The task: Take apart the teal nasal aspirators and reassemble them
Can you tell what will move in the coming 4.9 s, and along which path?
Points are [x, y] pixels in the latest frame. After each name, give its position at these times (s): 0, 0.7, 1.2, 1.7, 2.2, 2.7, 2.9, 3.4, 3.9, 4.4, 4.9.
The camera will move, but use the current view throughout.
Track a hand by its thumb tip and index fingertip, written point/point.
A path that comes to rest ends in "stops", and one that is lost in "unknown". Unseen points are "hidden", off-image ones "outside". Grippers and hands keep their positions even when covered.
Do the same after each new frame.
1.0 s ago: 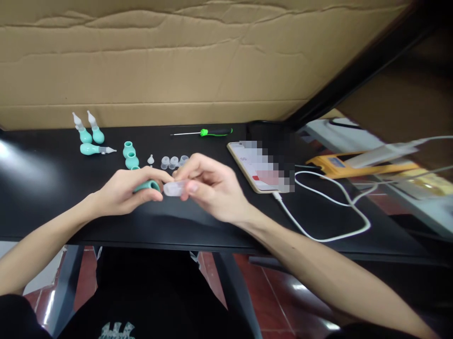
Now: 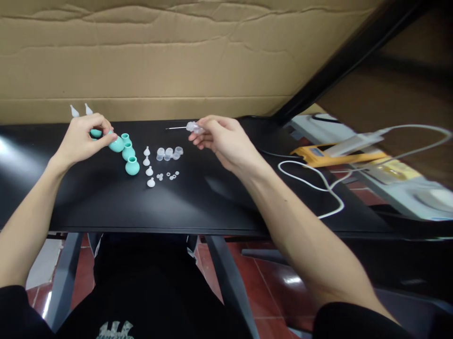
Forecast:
teal aspirator bulb: [115, 143] [109, 150] [109, 148] [110, 148] [112, 150] [112, 146] stops
clear plastic chamber: [193, 127] [198, 141] [193, 148] [188, 153] stops
teal aspirator bulb: [96, 133] hidden hidden hidden hidden [88, 141] [89, 145] [100, 133] [133, 176] [129, 168] [142, 172]
clear plastic chamber: hidden hidden hidden hidden hidden [99, 143] [99, 145] [110, 131] [152, 180] [153, 172] [154, 163]
white nozzle tip: hidden hidden hidden hidden hidden [105, 143] [105, 144] [123, 131] [166, 178] [168, 169] [171, 162]
left hand: [117, 137]/[106, 140] [115, 146]/[109, 150] [115, 145]/[109, 147] [116, 149]/[108, 147] [117, 151]/[110, 149] [95, 145]/[96, 138] [93, 150]/[94, 144] [99, 137]/[103, 132] [151, 184]/[145, 182] [144, 173]/[156, 170] [178, 194]/[169, 162]
right hand: [192, 122]/[197, 129] [197, 148]/[193, 143] [190, 157]/[196, 150] [180, 165]/[182, 143] [183, 159]/[184, 126] [177, 154]/[187, 119] [178, 145]/[191, 112] [180, 145]/[175, 126] [169, 169]/[154, 181] [170, 170]/[163, 169] [170, 163]/[171, 163]

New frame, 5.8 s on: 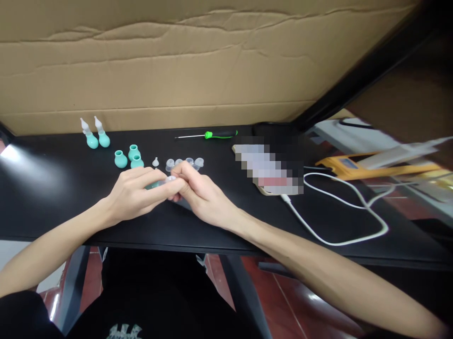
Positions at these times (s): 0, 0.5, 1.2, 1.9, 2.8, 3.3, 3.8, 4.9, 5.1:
teal aspirator bulb: [156, 184] [151, 183] [138, 182] [125, 166] [128, 168] [145, 185] [123, 159] [144, 185] [149, 193]
clear plastic chamber: [169, 180] [164, 179] [153, 177] [135, 156] [140, 159] [159, 184] [137, 148] [161, 181] [162, 181]
white nozzle tip: hidden hidden [172, 182] [152, 160] [154, 164] [170, 190] [195, 151] [162, 205] [162, 205]
left hand: [170, 185]/[179, 185] [166, 185]/[180, 186] [168, 190]/[171, 173] [153, 167]/[149, 149] [158, 168]/[155, 154] [170, 196]/[175, 187] [143, 153]/[147, 155] [168, 188]/[167, 182] [169, 192]/[172, 188]
right hand: [168, 179]/[175, 189] [171, 178]/[189, 200] [178, 192]/[171, 202] [186, 190]/[182, 195] [177, 189]/[181, 192] [165, 205]/[169, 191] [189, 154]/[193, 153] [170, 190]/[172, 189] [162, 199]/[181, 188]

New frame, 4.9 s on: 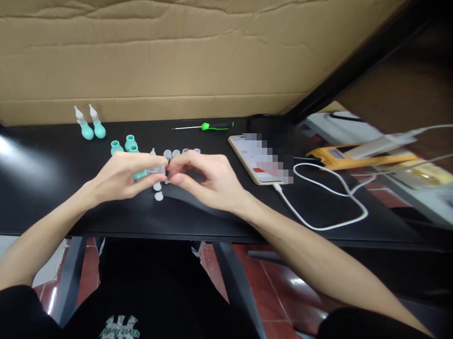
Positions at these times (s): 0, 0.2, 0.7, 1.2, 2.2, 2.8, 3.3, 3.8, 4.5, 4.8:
teal aspirator bulb: [141, 174] [146, 183] [148, 174] [148, 179] [150, 188] [149, 198] [149, 203] hidden hidden hidden
clear plastic chamber: [158, 170] [159, 170] [163, 170] [166, 175] [167, 191] [165, 206] [166, 215] [162, 199] [160, 189] [161, 187]
left hand: [166, 177]/[164, 172] [166, 181]/[169, 177] [169, 180]/[158, 167] [169, 179]/[157, 177] [151, 182]/[142, 196] [149, 198]/[140, 206] [148, 209]/[141, 216] [151, 201]/[144, 200] [149, 191]/[156, 196] [148, 185]/[157, 194]
right hand: [167, 179]/[169, 179] [159, 187]/[178, 177] [163, 182]/[157, 168] [159, 182]/[161, 178] [159, 205]/[164, 192] [160, 218]/[170, 213] [159, 224]/[168, 216] [163, 206]/[164, 196] [164, 193]/[161, 192] [162, 192]/[162, 186]

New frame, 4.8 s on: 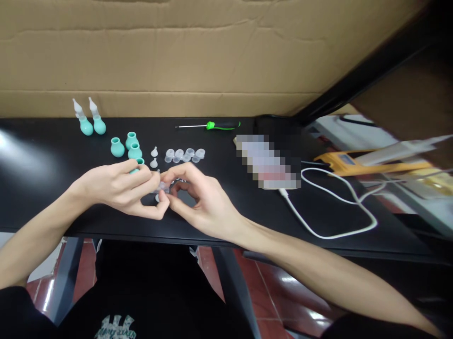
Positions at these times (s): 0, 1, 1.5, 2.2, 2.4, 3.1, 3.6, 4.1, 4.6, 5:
teal aspirator bulb: hidden hidden [152, 187] [150, 185] [151, 186] [154, 194] [145, 180] [141, 184] [149, 198] [141, 185]
left hand: [148, 186]/[158, 196] [149, 182]/[156, 196] [147, 180]/[155, 196] [143, 179]/[154, 194] [147, 181]/[152, 195] [157, 188]/[157, 196] [147, 176]/[148, 185] [147, 179]/[144, 188] [153, 189]/[151, 199] [159, 191]/[145, 190]
right hand: [163, 194]/[164, 188] [164, 194]/[162, 178] [162, 190]/[163, 185] [162, 190]/[161, 189] [161, 191]/[168, 191] [164, 201]/[176, 198] [161, 189]/[155, 186] [155, 192]/[159, 191] [168, 197]/[172, 199] [208, 167]/[217, 172]

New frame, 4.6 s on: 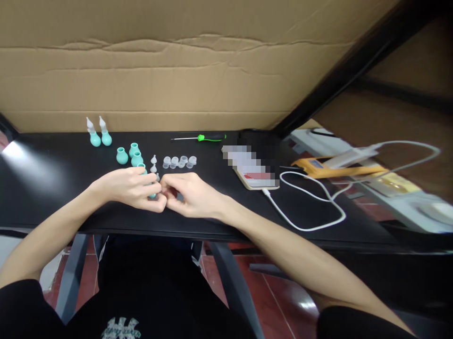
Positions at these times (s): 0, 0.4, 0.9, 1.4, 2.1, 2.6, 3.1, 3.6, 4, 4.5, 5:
teal aspirator bulb: [151, 195] [145, 185] [135, 162] [143, 173] [126, 166] [120, 163] [120, 171] [122, 163] stops
clear plastic chamber: [158, 182] [158, 185] [146, 167] [161, 178] [196, 180] [199, 142] [187, 151] [183, 157] [187, 151] [211, 152] [203, 160]
left hand: [155, 187]/[153, 196] [160, 188]/[149, 187] [138, 169]/[138, 159] [149, 171]/[153, 175] [141, 179]/[140, 161] [127, 174]/[121, 169] [125, 172]/[117, 174] [123, 163]/[119, 162] [124, 166]/[121, 164] [100, 122]/[94, 113] [103, 132]/[92, 124]
right hand: [168, 195]/[171, 195] [199, 166]/[206, 170] [184, 181]/[189, 186] [165, 176]/[165, 173] [195, 188]/[178, 178] [187, 142]/[193, 138] [185, 154]/[182, 150] [182, 159]/[182, 156] [184, 156]/[184, 152] [210, 154]/[204, 151] [214, 162]/[197, 161]

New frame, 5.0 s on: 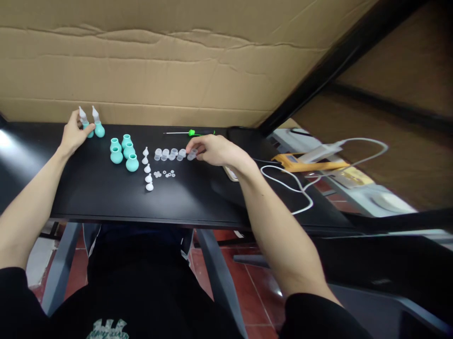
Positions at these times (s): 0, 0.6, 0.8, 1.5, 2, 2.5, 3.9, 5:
teal aspirator bulb: [88, 130] [88, 129] [81, 124] [139, 156] [136, 153] [132, 150] [117, 142] [129, 163]
clear plastic chamber: [84, 121] [84, 120] [75, 113] [149, 162] [154, 169] [141, 143] [126, 139] [140, 160]
white nozzle tip: [81, 113] [81, 113] [71, 104] [156, 164] [167, 161] [181, 137] [139, 145] [139, 145]
left hand: [96, 124]/[86, 115] [91, 128]/[88, 122] [86, 115]/[78, 118] [143, 156]/[146, 159] [164, 178]/[149, 175] [145, 155]/[140, 151] [131, 141]/[127, 137] [149, 171]/[148, 160]
right hand: [203, 157]/[187, 156] [190, 158]/[186, 153] [188, 158]/[184, 147] [153, 163]/[159, 171] [172, 169]/[161, 164] [175, 144]/[181, 143] [141, 123]/[138, 128] [147, 158]/[144, 169]

